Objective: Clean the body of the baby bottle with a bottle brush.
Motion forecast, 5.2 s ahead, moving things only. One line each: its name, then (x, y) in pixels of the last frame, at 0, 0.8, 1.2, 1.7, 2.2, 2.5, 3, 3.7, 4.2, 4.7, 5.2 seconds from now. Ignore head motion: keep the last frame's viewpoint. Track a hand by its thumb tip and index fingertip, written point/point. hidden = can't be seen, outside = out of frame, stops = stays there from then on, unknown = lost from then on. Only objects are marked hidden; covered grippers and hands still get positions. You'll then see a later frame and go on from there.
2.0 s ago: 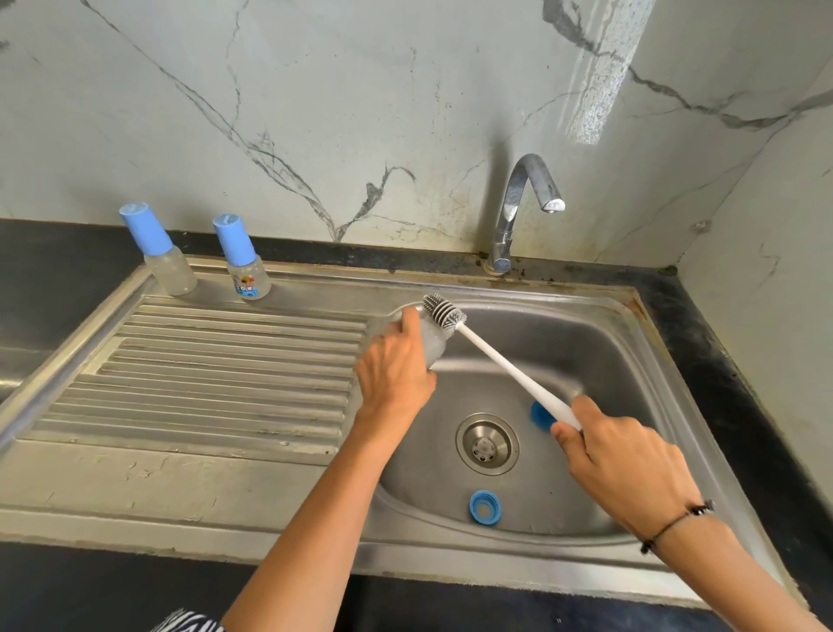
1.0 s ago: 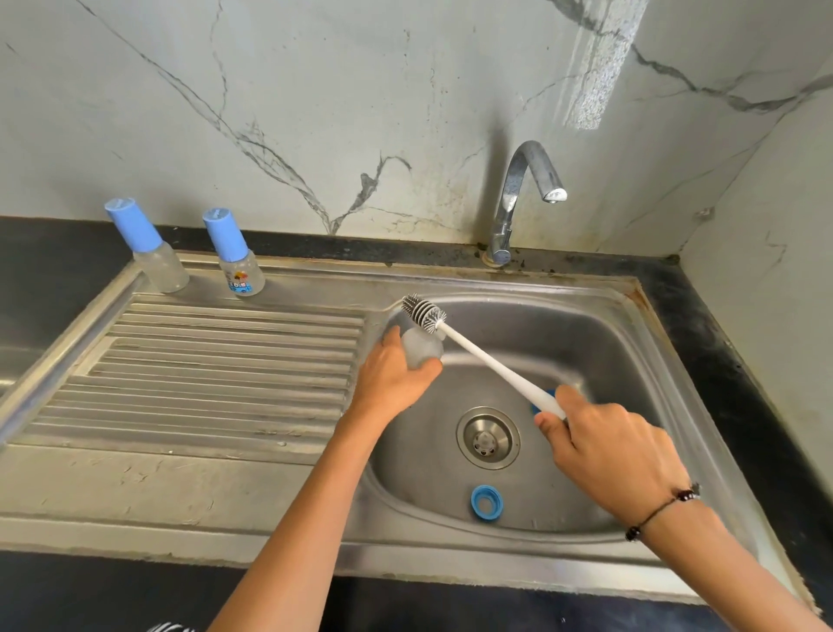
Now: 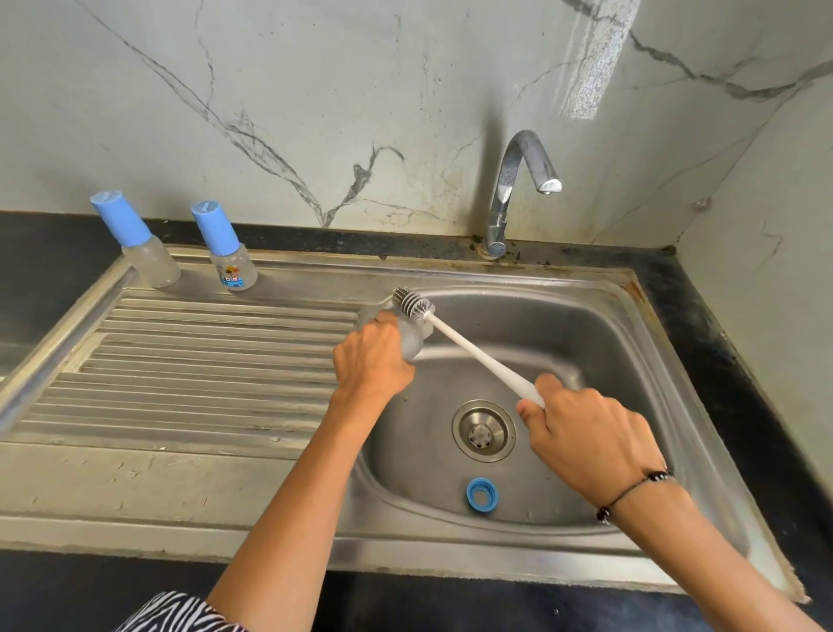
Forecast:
white and grey bottle brush: (517, 383) (515, 393) (514, 407) (516, 400) (524, 391) (516, 393) (517, 392) (526, 380) (537, 401) (551, 392) (563, 404)
clear baby bottle body: (397, 332) (398, 335) (386, 337) (392, 340) (408, 337) (402, 327) (394, 326) (420, 343) (405, 338) (404, 333) (390, 326)
left hand: (399, 360)/(381, 321) (399, 364)/(377, 325) (416, 359)/(378, 341) (402, 368)/(372, 325) (402, 365)/(388, 315) (395, 356)/(377, 308) (418, 332)/(377, 312) (430, 363)/(408, 314) (389, 383)/(385, 325) (407, 359)/(397, 306) (377, 345)/(399, 297)
right hand: (521, 391)/(543, 401) (520, 401)/(544, 415) (513, 427)/(523, 406) (527, 407)/(531, 440) (529, 392)/(547, 408) (522, 393)/(545, 412) (521, 395)/(544, 415) (529, 378)/(544, 393) (537, 399)/(553, 407) (559, 398)/(572, 417) (557, 399)/(572, 398)

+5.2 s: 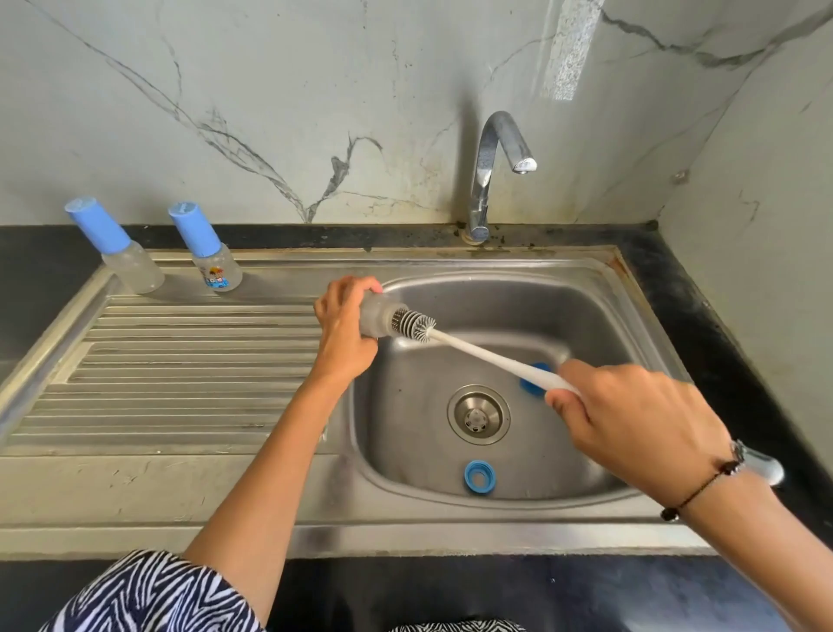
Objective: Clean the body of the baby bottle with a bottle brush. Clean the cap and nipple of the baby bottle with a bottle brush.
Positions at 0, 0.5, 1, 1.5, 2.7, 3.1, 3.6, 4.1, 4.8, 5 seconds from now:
white and grey bottle brush: (547, 379) (514, 364) (465, 405) (472, 389) (544, 419) (548, 422) (567, 433) (637, 443) (621, 435) (622, 436)
clear baby bottle body: (376, 315) (393, 304) (380, 299) (384, 313) (420, 399) (430, 408) stops
blue screw ring cap: (479, 477) (479, 477) (479, 477) (479, 477) (479, 477) (479, 477) (479, 477) (479, 477) (483, 413) (485, 392)
left hand: (364, 335)/(383, 286) (387, 283)/(379, 263) (371, 270)/(386, 275) (378, 276)/(374, 294) (420, 383)/(433, 412) (422, 391)/(429, 424) (408, 406)/(412, 416) (490, 428)/(495, 432) (500, 494)/(479, 445) (507, 455)/(490, 445)
right hand: (539, 374)/(555, 373) (522, 378)/(541, 380) (475, 412)/(466, 448) (478, 393)/(507, 424) (549, 423)/(585, 451) (551, 426)/(581, 455) (571, 438)/(601, 473) (637, 435)/(657, 459) (616, 423)/(635, 446) (618, 424)/(637, 448)

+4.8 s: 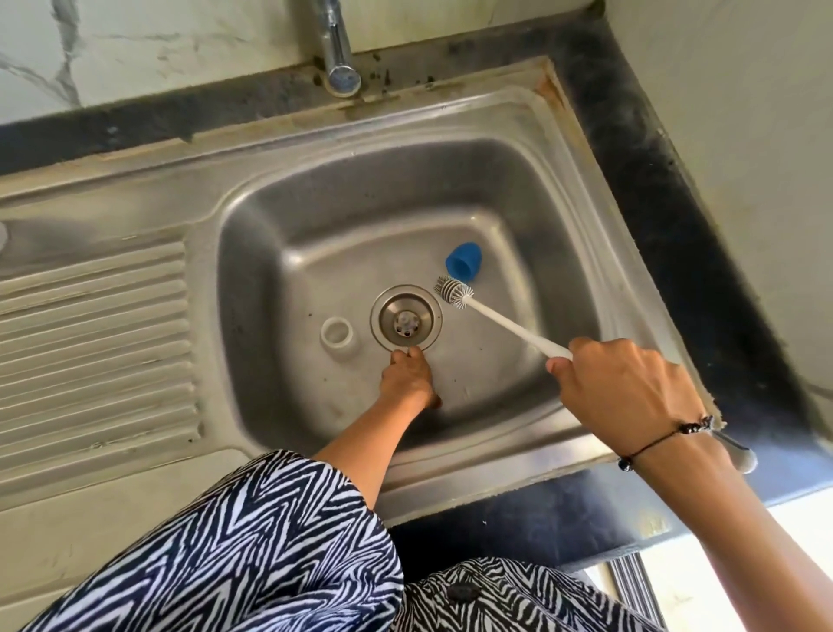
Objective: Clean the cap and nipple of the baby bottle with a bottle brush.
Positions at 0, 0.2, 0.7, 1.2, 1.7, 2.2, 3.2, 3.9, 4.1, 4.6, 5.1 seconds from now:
white and grey bottle brush: (553, 349) (555, 354) (533, 365) (468, 346) (419, 341) (367, 372) (392, 332) (372, 361) (362, 366) (356, 332) (412, 297)
blue screw ring cap: (399, 338) (394, 318) (378, 256) (321, 255) (287, 238) (218, 223) (222, 183) (199, 219) (196, 252) (164, 171) (231, 195)
left hand: (439, 402)/(412, 353) (441, 364)/(423, 354) (372, 240)/(398, 250) (321, 220)/(349, 227) (289, 203)/(310, 211) (228, 173)/(269, 179) (205, 153)/(272, 162) (200, 203)/(243, 176) (207, 199)/(224, 188) (165, 169)/(202, 164) (209, 141)/(241, 159)
right hand: (547, 340)/(570, 355) (548, 345)/(571, 362) (522, 368)/(540, 352) (475, 359)/(510, 361) (423, 355)/(450, 382) (371, 364)/(403, 427) (384, 342)/(422, 379) (373, 373)/(407, 416) (356, 380)/(386, 416) (357, 335)/(393, 387) (415, 309)/(449, 315)

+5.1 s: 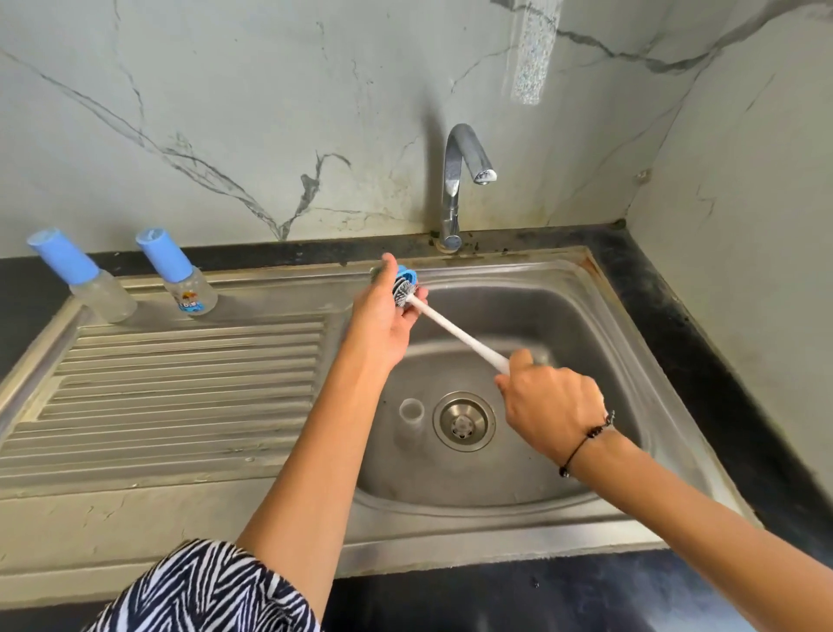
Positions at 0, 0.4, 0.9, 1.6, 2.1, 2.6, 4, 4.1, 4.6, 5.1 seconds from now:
white and grey bottle brush: (496, 360) (474, 386) (480, 381) (506, 373) (510, 371) (498, 347) (510, 344) (501, 353) (508, 371) (516, 374)
blue screw ring cap: (405, 281) (383, 290) (380, 286) (397, 293) (396, 296) (402, 257) (390, 284) (390, 291) (402, 280) (360, 276)
left hand: (395, 257)/(409, 267) (386, 271)/(403, 266) (384, 261)/(409, 255) (392, 260)/(411, 270) (397, 269)/(412, 258) (394, 242)/(419, 243) (398, 255)/(399, 266) (396, 262)/(395, 275) (405, 252)/(411, 269) (366, 253)/(366, 267)
right hand: (497, 368)/(520, 375) (465, 396)/(495, 422) (476, 391)/(509, 420) (496, 387)/(531, 410) (508, 384)/(546, 407) (492, 353)/(522, 382) (499, 349)/(529, 361) (491, 361)/(530, 380) (498, 377)/(532, 399) (509, 375)/(533, 383)

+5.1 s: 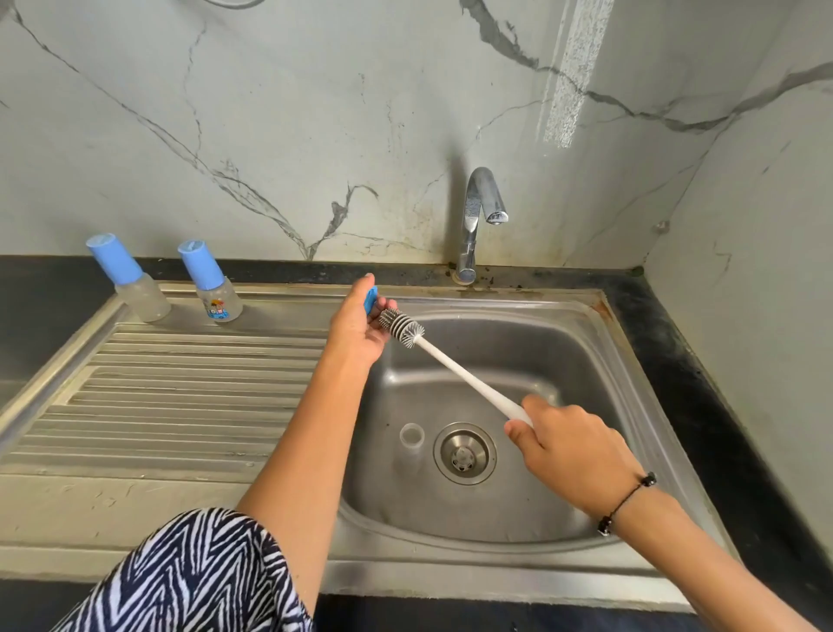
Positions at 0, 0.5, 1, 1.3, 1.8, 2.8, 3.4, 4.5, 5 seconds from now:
white and grey bottle brush: (509, 408) (500, 407) (478, 428) (476, 410) (471, 433) (489, 420) (469, 436) (522, 442) (559, 479)
blue screw ring cap: (372, 300) (373, 327) (399, 340) (400, 320) (399, 327) (397, 342) (381, 343) (420, 391) (450, 498)
left hand: (380, 278)/(378, 291) (370, 298)/(374, 301) (390, 324)/(407, 317) (387, 295)/(409, 288) (357, 308)/(381, 292) (374, 316)/(398, 307) (367, 316)/(382, 319) (425, 385)/(425, 354) (460, 514)/(447, 472)
right hand: (502, 408)/(525, 419) (493, 416)/(514, 445) (476, 488)/(502, 476) (469, 420)/(491, 437) (466, 444)/(488, 456) (483, 426)/(504, 443) (464, 448)/(485, 478) (514, 448)/(543, 479) (549, 477)/(568, 497)

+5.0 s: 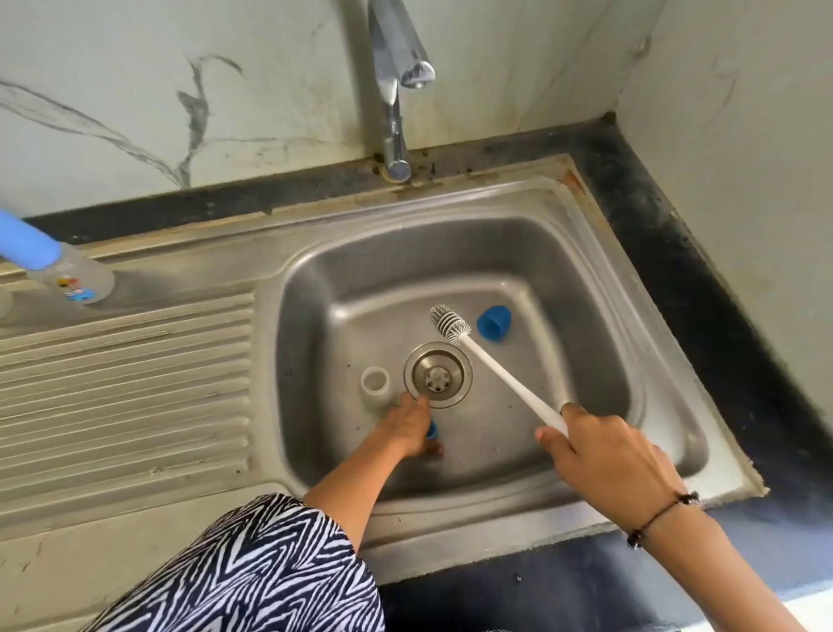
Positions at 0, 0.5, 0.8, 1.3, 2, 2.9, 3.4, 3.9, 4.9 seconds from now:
white and grey bottle brush: (547, 413) (547, 415) (568, 402) (551, 385) (546, 405) (452, 443) (444, 351) (432, 379) (441, 411)
clear bottle nipple: (437, 378) (437, 378) (443, 364) (453, 338) (376, 295) (307, 263) (322, 253) (320, 261) (290, 276)
left hand: (444, 444)/(423, 403) (447, 438)/(426, 396) (436, 364)/(433, 347) (442, 334)/(453, 338) (355, 275)/(375, 277) (298, 239)/(324, 246) (310, 234)/(330, 241) (344, 235)/(351, 241) (311, 222)/(302, 218)
right hand: (536, 415)/(559, 430) (534, 414)/(560, 433) (553, 401)/(573, 417) (535, 381)/(562, 395) (535, 405)/(562, 405) (440, 449)/(477, 491) (445, 359)/(477, 373) (430, 378)/(459, 427) (437, 407)/(474, 463)

